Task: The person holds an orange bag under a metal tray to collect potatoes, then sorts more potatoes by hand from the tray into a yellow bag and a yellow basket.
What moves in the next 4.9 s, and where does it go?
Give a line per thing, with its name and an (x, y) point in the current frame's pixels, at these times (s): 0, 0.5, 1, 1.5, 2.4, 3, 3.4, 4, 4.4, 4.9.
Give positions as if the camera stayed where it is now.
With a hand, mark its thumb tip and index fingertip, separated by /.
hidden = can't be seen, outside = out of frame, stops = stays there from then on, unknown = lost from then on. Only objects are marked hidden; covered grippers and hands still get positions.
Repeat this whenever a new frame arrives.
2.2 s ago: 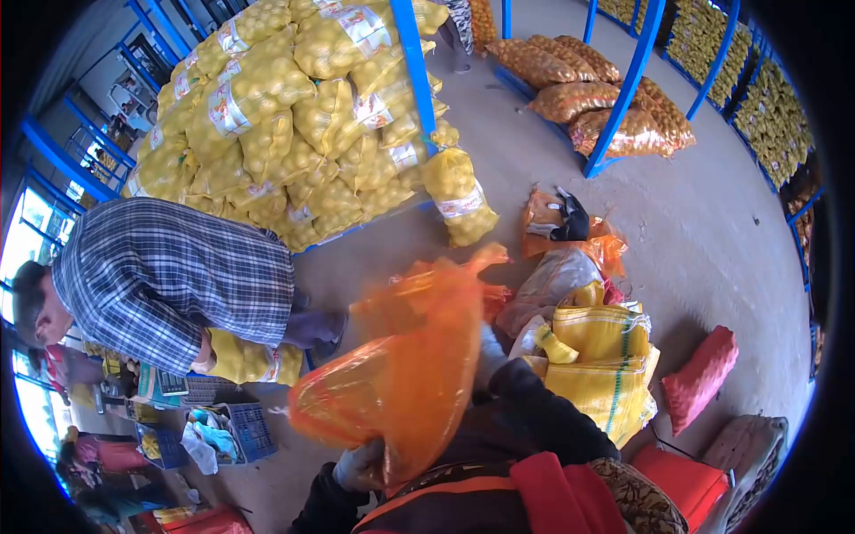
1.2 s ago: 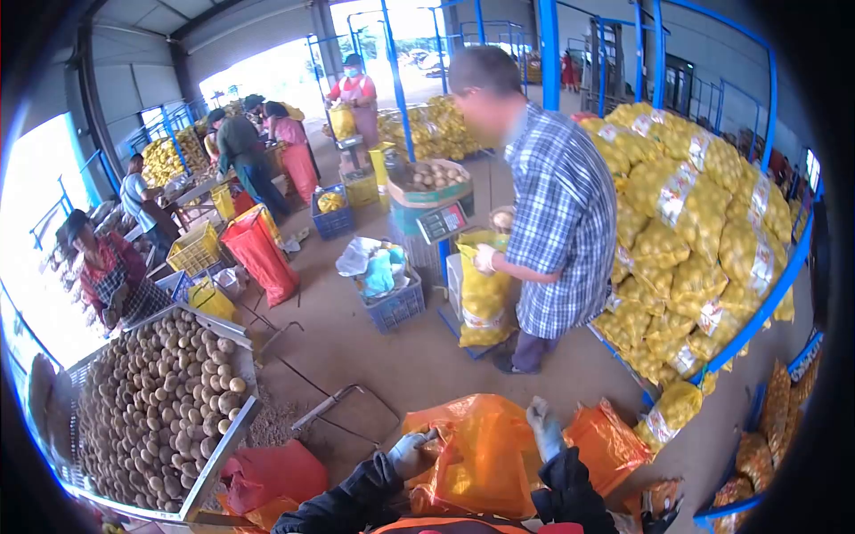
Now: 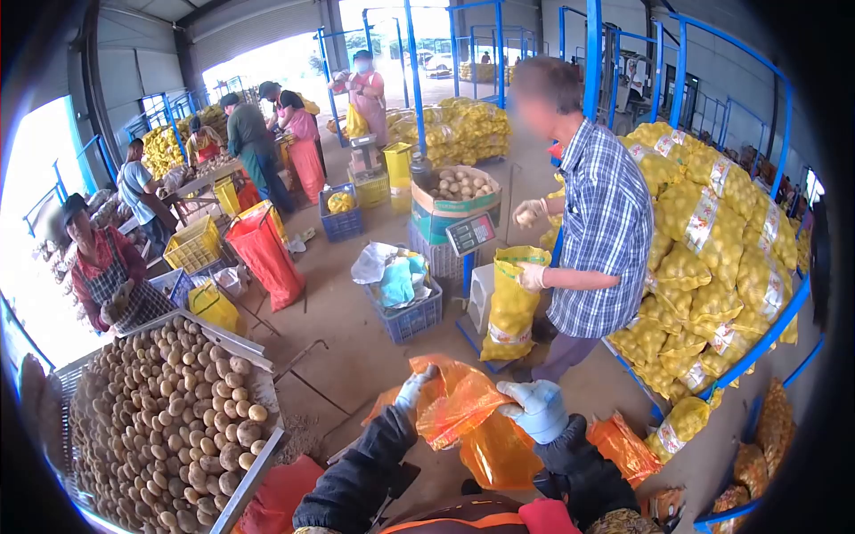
orange mesh bag: (468, 414) (437, 316) (419, 324) (419, 353) (382, 373) (398, 386) (351, 390) (296, 399) (288, 388) (341, 368)
left hand: (433, 366)/(448, 367) (353, 343)/(404, 334) (377, 350)/(381, 353) (383, 356)/(387, 357) (371, 374)/(373, 375) (380, 386)/(380, 388) (343, 394)/(346, 397) (302, 399)/(307, 401) (308, 386)/(314, 385) (312, 417)/(312, 420)
right hand: (498, 407)/(502, 388) (443, 332)/(447, 336) (378, 377)/(386, 359) (417, 398)/(424, 376) (415, 387)/(412, 376) (422, 395)/(421, 382) (379, 398)/(382, 390) (332, 407)/(336, 395) (319, 403)/(323, 395) (344, 306)/(345, 299)

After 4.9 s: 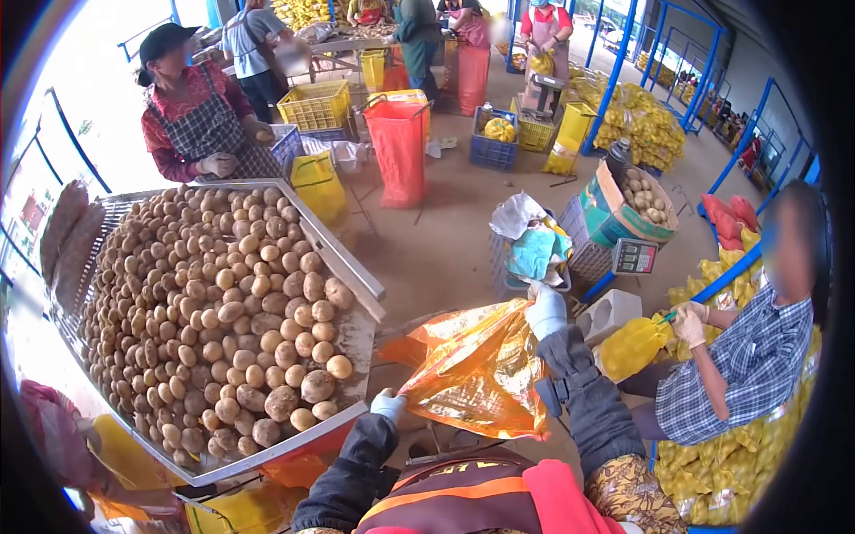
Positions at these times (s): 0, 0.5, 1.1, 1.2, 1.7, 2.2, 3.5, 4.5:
orange mesh bag: (474, 367) (474, 392) (449, 400) (450, 405) (467, 413) (483, 418) (486, 406) (475, 398)
metal bag stand: (445, 410) (445, 410) (428, 385) (429, 387) (453, 401) (476, 405) stops
left hand: (402, 394)/(398, 394) (445, 370)/(442, 351) (406, 395)/(407, 384) (408, 399)/(409, 386) (432, 403)/(436, 389) (440, 410)/(448, 400) (432, 396)/(428, 394) (421, 384)/(417, 385)
right hand: (523, 304)/(528, 296) (479, 335)/(476, 328) (464, 464)/(468, 454) (475, 466)/(479, 457) (490, 476)/(493, 469) (532, 394)/(524, 379) (529, 370)/(528, 370) (507, 357)/(511, 355)

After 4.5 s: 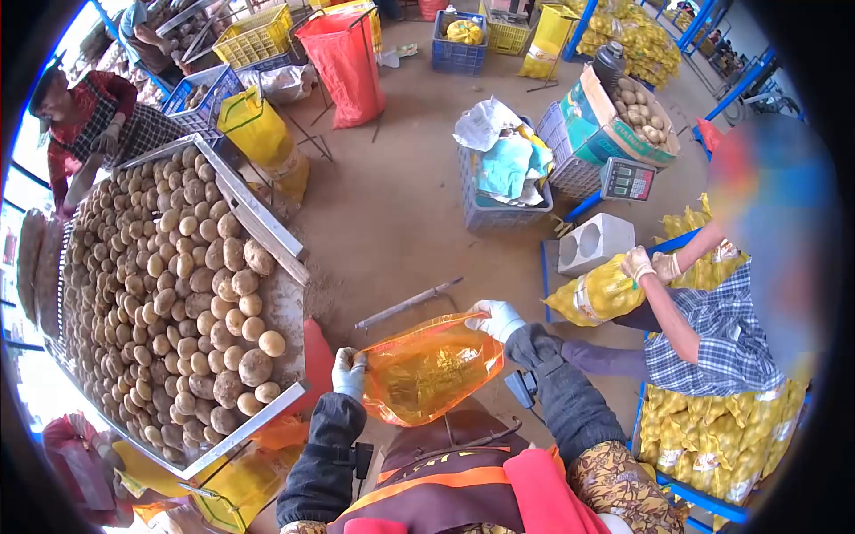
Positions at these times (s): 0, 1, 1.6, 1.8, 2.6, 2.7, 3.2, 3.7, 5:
orange mesh bag: (427, 370) (411, 357) (426, 368) (428, 376) (433, 381) (433, 382) (435, 380) (430, 383) (348, 320)
metal bag stand: (434, 371) (434, 371) (434, 371) (434, 371) (433, 375) (433, 375) (434, 372) (431, 375) (353, 306)
left hand: (364, 352)/(360, 354) (360, 354)/(356, 359) (379, 405)/(389, 391) (405, 445)/(405, 433) (405, 452)/(406, 449) (409, 452)/(406, 448) (417, 459)/(415, 445) (418, 451)/(416, 429) (299, 451)/(275, 440)
right hand: (464, 319)/(470, 314) (441, 302)/(449, 305) (492, 366)/(470, 358) (484, 422)/(485, 399) (495, 432)/(497, 424) (496, 431)/(497, 425) (496, 430)/(498, 424) (489, 446)/(481, 432) (365, 387)/(363, 380)

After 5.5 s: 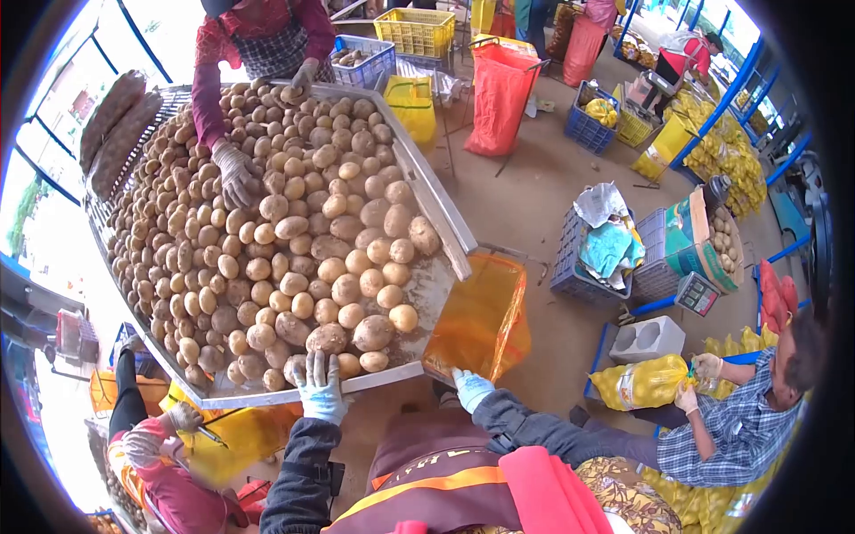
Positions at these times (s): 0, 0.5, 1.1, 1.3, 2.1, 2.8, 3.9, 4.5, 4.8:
orange mesh bag: (481, 320) (482, 318) (488, 319) (490, 319) (485, 329) (484, 323) (492, 307) stops
metal bag stand: (478, 316) (478, 317) (487, 316) (488, 316) (485, 324) (488, 320) (496, 310) stops
left hand: (356, 397)/(332, 357) (337, 398)/(329, 362) (337, 399)/(330, 362) (337, 399)/(331, 362) (336, 399)/(330, 364) (338, 396)/(333, 363) (362, 394)/(358, 368) (338, 401)/(333, 364) (334, 395)/(327, 362)
right hand: (460, 386)/(455, 371) (463, 384)/(458, 377) (462, 381)/(460, 377) (462, 381)/(460, 378) (467, 394)/(465, 389) (465, 390)/(465, 385) outside (460, 337)/(469, 307) (345, 272)/(353, 244)

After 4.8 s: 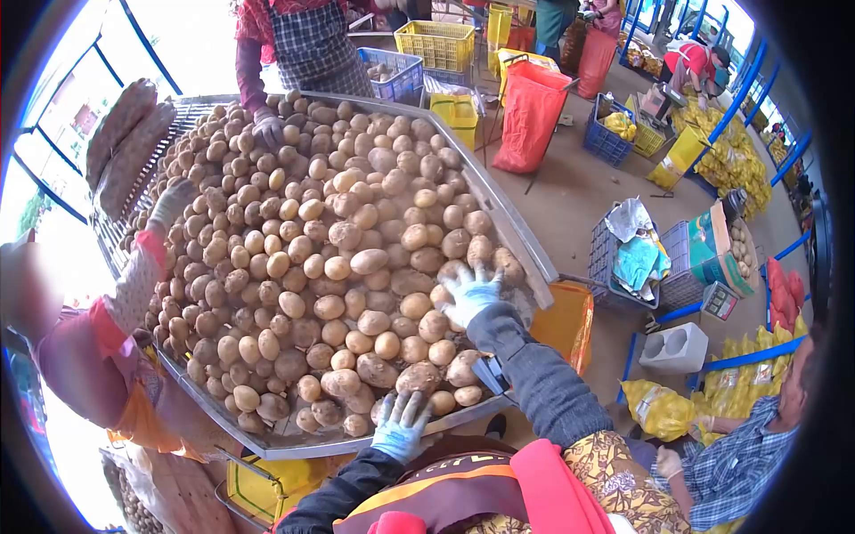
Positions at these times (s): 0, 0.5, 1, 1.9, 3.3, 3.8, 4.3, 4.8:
large brown potato: (418, 379) (418, 379) (418, 379) (460, 331) (443, 350) hidden hidden hidden
left hand: (434, 435)/(429, 404) (449, 386)/(447, 347) (421, 386)/(419, 354) (446, 367)/(445, 338) (376, 369)/(397, 372) (435, 391)/(431, 361) (377, 335)/(365, 302) (427, 364)/(423, 345)
right hand: (444, 311)/(446, 280) (505, 362)/(502, 346) (488, 318)/(495, 297) (510, 354)/(505, 345) (472, 396)/(471, 388) (437, 350)/(445, 341) (411, 332)/(400, 314) (444, 314)/(438, 287)

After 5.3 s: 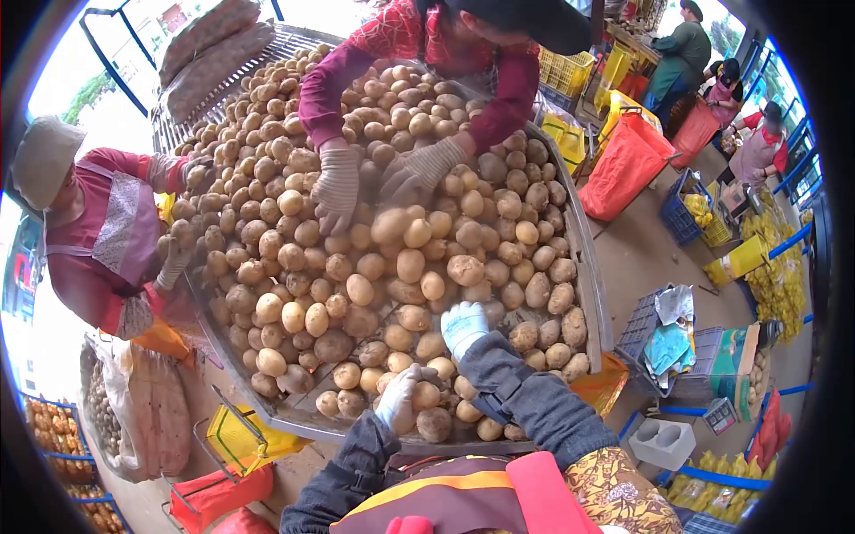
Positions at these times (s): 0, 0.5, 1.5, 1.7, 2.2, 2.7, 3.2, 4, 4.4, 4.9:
handful of pale potatoes: (422, 396) (414, 383) (386, 372) (385, 377) (364, 379) (359, 378) (377, 383) (382, 386) (398, 372) (403, 370)
left hand: (416, 368)/(437, 370) (399, 357)/(423, 345) (346, 349)/(388, 341) (343, 353)/(390, 344) (325, 362)/(363, 354) (321, 356)/(365, 351) (334, 358)/(379, 344) (346, 355)/(387, 344) (360, 343)/(399, 331) (364, 340)/(410, 329)
right hand: (450, 324)/(451, 317) (429, 326)/(436, 303) (446, 329)/(446, 311) (456, 355)/(462, 347) (384, 292)/(384, 269) (367, 277)/(361, 262) (390, 319)/(389, 299) (446, 299)/(456, 277) (510, 316)/(512, 299) (450, 304)/(459, 289)

